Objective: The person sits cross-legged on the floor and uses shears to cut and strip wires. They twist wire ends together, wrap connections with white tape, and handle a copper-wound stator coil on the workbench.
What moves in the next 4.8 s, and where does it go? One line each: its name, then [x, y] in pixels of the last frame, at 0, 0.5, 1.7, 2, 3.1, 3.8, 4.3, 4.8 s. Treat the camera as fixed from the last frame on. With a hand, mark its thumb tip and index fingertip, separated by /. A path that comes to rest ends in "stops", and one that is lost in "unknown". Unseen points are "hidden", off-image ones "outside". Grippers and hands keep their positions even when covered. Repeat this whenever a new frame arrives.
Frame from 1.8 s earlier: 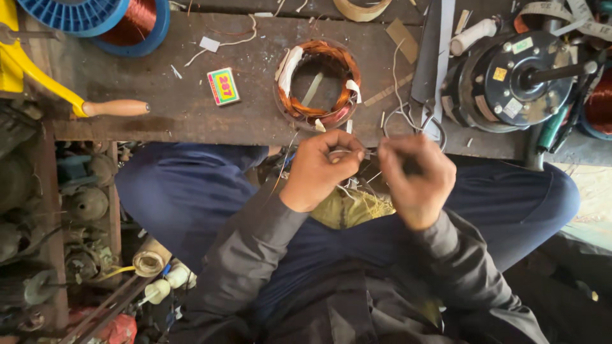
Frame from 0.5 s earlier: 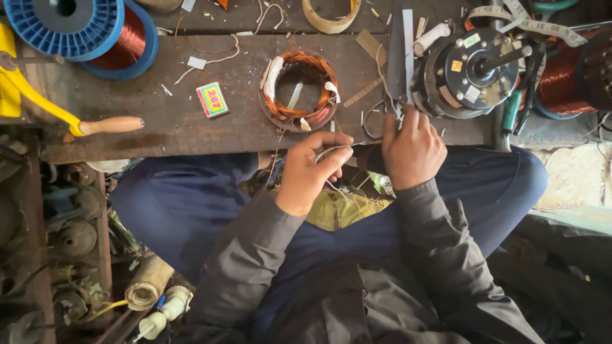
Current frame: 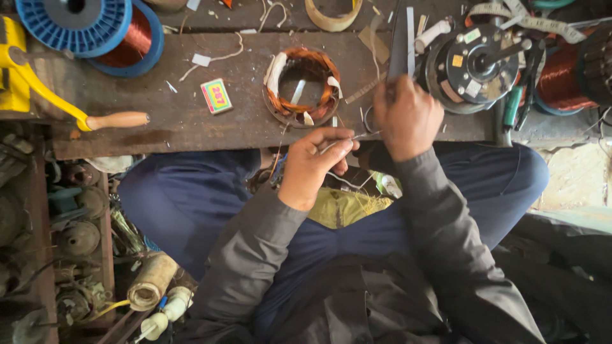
large metal shears: [397, 67] [400, 88] [377, 180] [375, 182] [367, 97] [351, 101] stops
short white lead wire: [330, 145] [330, 146] [336, 144] [335, 143] [360, 169] [354, 205] [225, 146] [260, 129]
left hand: [346, 145]/[350, 136] [350, 146]/[352, 136] [354, 144]/[356, 139] [353, 142]/[355, 137] [368, 167]/[363, 156] [370, 208]/[371, 189] [226, 153]/[227, 144] [258, 131]/[262, 125]
right hand: [382, 85]/[393, 89] [379, 120]/[399, 108] [374, 232]/[361, 196] [363, 221]/[360, 194] [395, 89]/[399, 94] [383, 200]/[386, 192] [339, 173]/[342, 172] [319, 129]/[294, 143]

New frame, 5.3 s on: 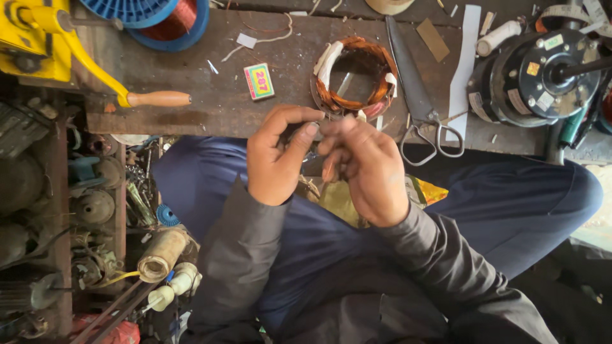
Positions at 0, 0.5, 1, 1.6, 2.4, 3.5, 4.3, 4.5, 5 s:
short white lead wire: [306, 129] [336, 153] stops
thin copper coil lead: [340, 143] [355, 140] stops
left hand: [315, 126]/[318, 115] [351, 158]/[352, 143] [347, 151]/[353, 146] [349, 150]/[354, 149] [350, 156]/[355, 151] [351, 156]/[353, 153] [353, 153]/[353, 148] [352, 159]/[354, 152] [355, 158]/[356, 151]
right hand: [362, 122]/[332, 135] [357, 175]/[352, 162] [361, 176]/[360, 163] [359, 177]/[357, 167] [361, 178]/[359, 167] [359, 180]/[359, 167] [359, 179]/[360, 171] [375, 149]/[377, 145] [370, 152]/[371, 145]

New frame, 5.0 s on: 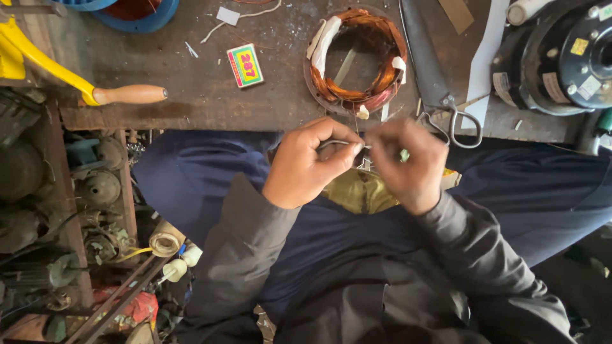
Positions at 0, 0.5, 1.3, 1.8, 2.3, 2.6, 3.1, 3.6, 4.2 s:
right hand: [373, 141]/[375, 134] [365, 159]/[368, 150] [366, 150]/[371, 144] [370, 146]/[377, 139] [370, 154]/[373, 148] [369, 154]/[374, 150] [365, 153]/[370, 145] [378, 141]/[382, 134] [363, 159]/[371, 155]

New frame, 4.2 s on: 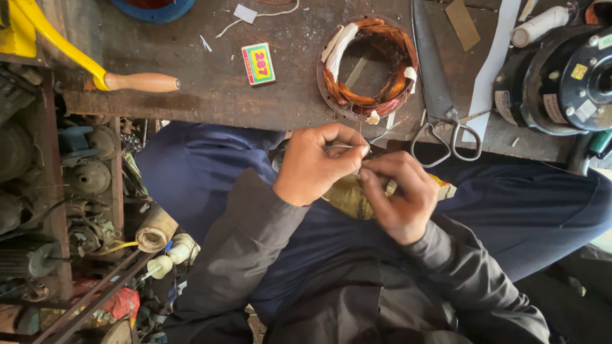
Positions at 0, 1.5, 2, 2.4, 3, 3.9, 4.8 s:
large metal shears: [438, 98] [438, 98] [438, 98] [446, 99] [502, 152] [384, 173] [449, 72]
short white lead wire: [338, 146] [340, 146] [340, 144] [342, 142] [345, 148] [343, 181] [382, 124]
left hand: [363, 151]/[363, 147] [364, 147]/[364, 143] [366, 149]/[366, 146] [366, 151]/[372, 140] [369, 147]/[372, 139] [365, 137]/[372, 140] [335, 135]/[334, 131]
right hand: [370, 163]/[377, 159] [375, 157]/[380, 150] [378, 152]/[384, 147] [446, 136]/[462, 124] [461, 204]/[505, 168] [376, 193]/[392, 176] [429, 113]/[472, 75]

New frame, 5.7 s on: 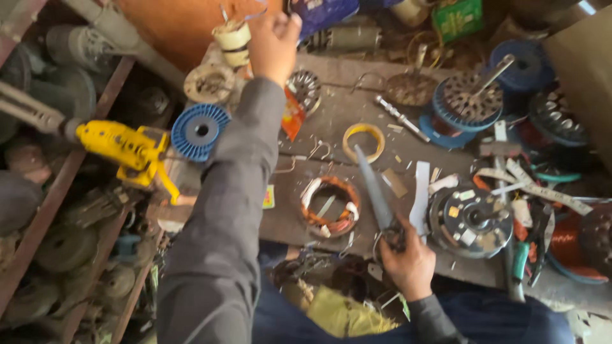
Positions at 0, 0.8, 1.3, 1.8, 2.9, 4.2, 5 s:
large metal shears: [384, 212] [387, 203] [405, 230] [405, 230] [405, 230] [405, 230] [374, 210]
long pinkish-grey insulation sleeve: hidden [168, 117] [361, 321] [332, 322] outside outside [357, 318]
left hand: [298, 17]/[285, 23] [242, 261]/[239, 250] [203, 301]/[202, 289] [152, 308]/[152, 293] [359, 241]/[372, 221] [397, 294]/[396, 240] [291, 262]/[298, 250]
right hand: [383, 238]/[401, 214] [381, 232]/[398, 215] outside/[368, 335] [375, 287]/[374, 274] [361, 331]/[356, 319] [408, 295]/[409, 281] [377, 236]/[387, 212]

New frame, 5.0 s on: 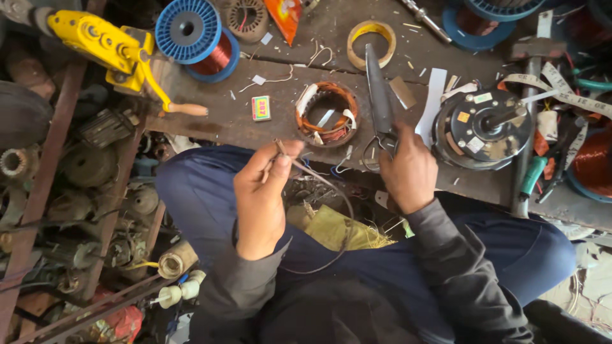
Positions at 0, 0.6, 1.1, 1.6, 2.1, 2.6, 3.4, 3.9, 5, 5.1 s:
large metal shears: [382, 117] [316, 231] [337, 219] [421, 128] [401, 125] stops
long pinkish-grey insulation sleeve: [349, 215] [413, 147] [429, 201] [373, 238] [373, 231] [409, 219] [372, 215] [355, 201] [333, 192] [335, 195]
left hand: [287, 157]/[294, 147] [245, 149]/[247, 139] [309, 173]/[314, 170] [290, 217]/[298, 211] [319, 212]/[326, 208] [333, 193]/[337, 186] [354, 201]/[341, 155] [345, 185]/[348, 167] [328, 183]/[321, 159] [328, 184]/[323, 162]
right hand: [384, 151]/[398, 125] [365, 286]/[309, 251] [334, 264]/[318, 240] [402, 170]/[445, 129] [372, 179]/[378, 163] [369, 201]/[367, 195] [367, 204]/[365, 197] [353, 207]/[344, 208] [334, 204]/[335, 200] [338, 203]/[338, 198]

